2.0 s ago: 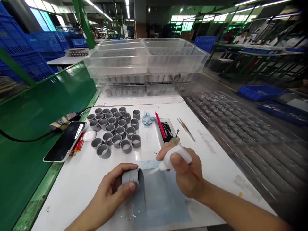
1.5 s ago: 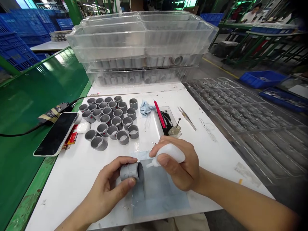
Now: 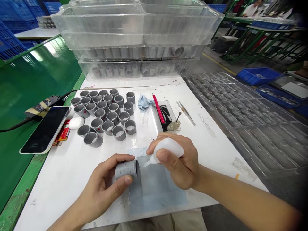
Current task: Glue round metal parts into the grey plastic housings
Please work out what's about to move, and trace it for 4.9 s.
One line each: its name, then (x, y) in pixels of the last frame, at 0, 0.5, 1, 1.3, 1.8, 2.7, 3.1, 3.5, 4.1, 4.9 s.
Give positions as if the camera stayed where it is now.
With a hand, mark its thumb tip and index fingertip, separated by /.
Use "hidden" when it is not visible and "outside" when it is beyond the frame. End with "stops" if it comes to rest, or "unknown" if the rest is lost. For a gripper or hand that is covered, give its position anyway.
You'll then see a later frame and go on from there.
grey plastic housing with red mark: (127, 171) (127, 171) (127, 173) (127, 174) (127, 166) (136, 201) stops
white glue bottle: (167, 150) (166, 149) (168, 149) (170, 150) (203, 165) (212, 217) (206, 211) (203, 210) (202, 205) (203, 203)
left hand: (132, 171)/(133, 159) (132, 171)/(134, 159) (132, 172)/(134, 161) (132, 174)/(134, 162) (132, 171)/(131, 155) (140, 212)/(143, 186) (138, 213)/(143, 186) (138, 213)/(145, 188) (136, 212)/(144, 187) (135, 209)/(146, 190)
right hand: (156, 151)/(161, 168) (155, 149)/(160, 165) (157, 152)/(150, 161) (162, 155)/(152, 160) (188, 169)/(170, 158) (204, 215)/(185, 201) (198, 208)/(182, 197) (194, 207)/(181, 197) (199, 204)/(178, 194) (199, 197)/(178, 194)

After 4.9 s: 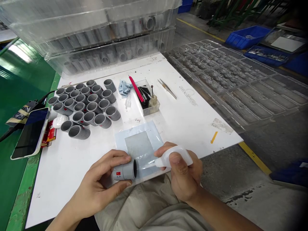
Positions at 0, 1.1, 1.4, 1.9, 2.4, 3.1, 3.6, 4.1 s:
white glue bottle: (175, 157) (171, 157) (173, 154) (173, 156) (172, 157) (174, 154) (172, 152) (170, 153)
left hand: (126, 179)/(130, 161) (125, 177)/(128, 160) (127, 177)/(131, 159) (126, 177)/(127, 159) (127, 179)/(128, 162) (123, 176)/(129, 175) (122, 175)/(130, 178) (122, 175)/(130, 178)
right hand: (171, 153)/(156, 157) (165, 157)/(154, 158) (169, 151)/(155, 156) (168, 154)/(156, 152) (166, 156)/(154, 157) (169, 150)/(156, 152) (167, 147)/(155, 150) (165, 148)/(153, 156)

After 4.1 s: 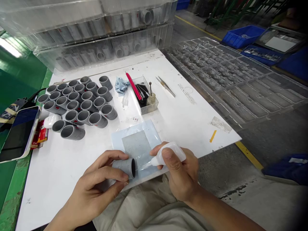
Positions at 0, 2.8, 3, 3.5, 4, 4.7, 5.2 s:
grey plastic housing with red mark: (124, 169) (124, 165) (122, 164) (119, 162) (119, 164) stops
white glue bottle: (170, 154) (159, 89) stops
round metal part: hidden (173, 127) (173, 126) (171, 126) (137, 158) (133, 163) (130, 163)
left hand: (119, 177)/(127, 181) (121, 171)/(120, 155) (120, 170)/(121, 153) (115, 169)/(117, 157) (119, 172)/(118, 157) stops
right hand: (165, 149)/(152, 157) (180, 129)/(171, 124) (183, 127)/(169, 123) (178, 125)/(173, 127) (145, 162)/(138, 156) (143, 167)/(135, 160) (139, 167)/(131, 161)

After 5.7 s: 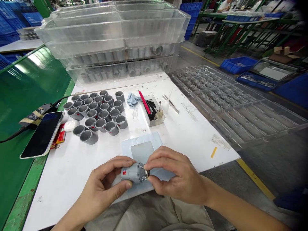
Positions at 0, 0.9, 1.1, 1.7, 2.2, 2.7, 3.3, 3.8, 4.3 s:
grey plastic housing with red mark: (131, 173) (129, 159) (130, 153) (139, 154) (138, 153) (138, 152) (141, 156) (144, 160) (144, 160)
round metal part: (143, 173) (140, 155) (140, 155) (139, 154) (138, 153) (138, 152) (140, 155) (142, 160) (143, 160)
thin applicator stick with dark knob: (160, 107) (160, 107) (160, 107) (160, 106) (148, 139) (145, 140) (167, 103) (176, 120) (150, 149)
left hand: (131, 180)/(132, 165) (130, 169)/(132, 155) (133, 159)/(130, 133) (143, 158)/(135, 136) (143, 158)/(134, 136) (143, 157)/(133, 136) (143, 161)/(137, 140) (144, 165)/(143, 143) (143, 164)/(143, 144)
right hand: (151, 177)/(144, 171) (147, 160)/(139, 154) (147, 165)/(137, 156) (161, 107)/(160, 108) (151, 139)/(148, 140) (146, 141)/(144, 143) (170, 101)/(169, 102) (180, 116)/(180, 114) (152, 150)/(149, 152)

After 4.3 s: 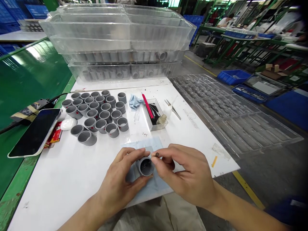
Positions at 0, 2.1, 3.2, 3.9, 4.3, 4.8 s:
white glue bottle: (168, 112) (201, 86) (204, 86) (215, 86) (202, 109) (155, 140)
thin applicator stick with dark knob: (154, 157) (164, 111) stops
grey plastic housing with red mark: (87, 138) (87, 138) (87, 138) (114, 152) (118, 158) (122, 165)
right hand: (156, 157)/(154, 160) (206, 86)/(197, 89) (207, 90)/(199, 88) (213, 85)/(214, 79) (189, 104)/(178, 105) (143, 140)/(147, 154)

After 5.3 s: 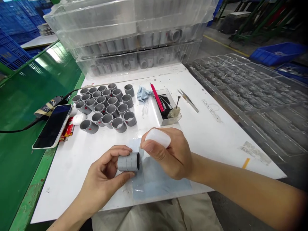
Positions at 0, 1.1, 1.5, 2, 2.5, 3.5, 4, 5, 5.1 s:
white glue bottle: (157, 139) (160, 133) (157, 132) (157, 130) (158, 130) (162, 129) (222, 167) (199, 186) (199, 186)
grey plastic housing with red mark: (128, 162) (129, 163) (129, 163) (129, 163) (128, 164) (131, 168) (134, 171) (141, 183) (141, 183)
left hand: (133, 170)/(129, 153) (133, 170)/(126, 155) (133, 170)/(127, 156) (133, 170)/(127, 155) (133, 169)/(126, 155) (131, 171)/(131, 159) (133, 176)/(128, 169) (138, 185)/(137, 169) (138, 185)/(137, 169)
right hand: (141, 144)/(154, 157) (149, 130)/(147, 147) (146, 130)/(145, 147) (146, 128)/(144, 143) (148, 128)/(145, 143) (152, 128)/(147, 145) (210, 156)/(187, 155) (184, 182)/(174, 172) (185, 182)/(174, 172)

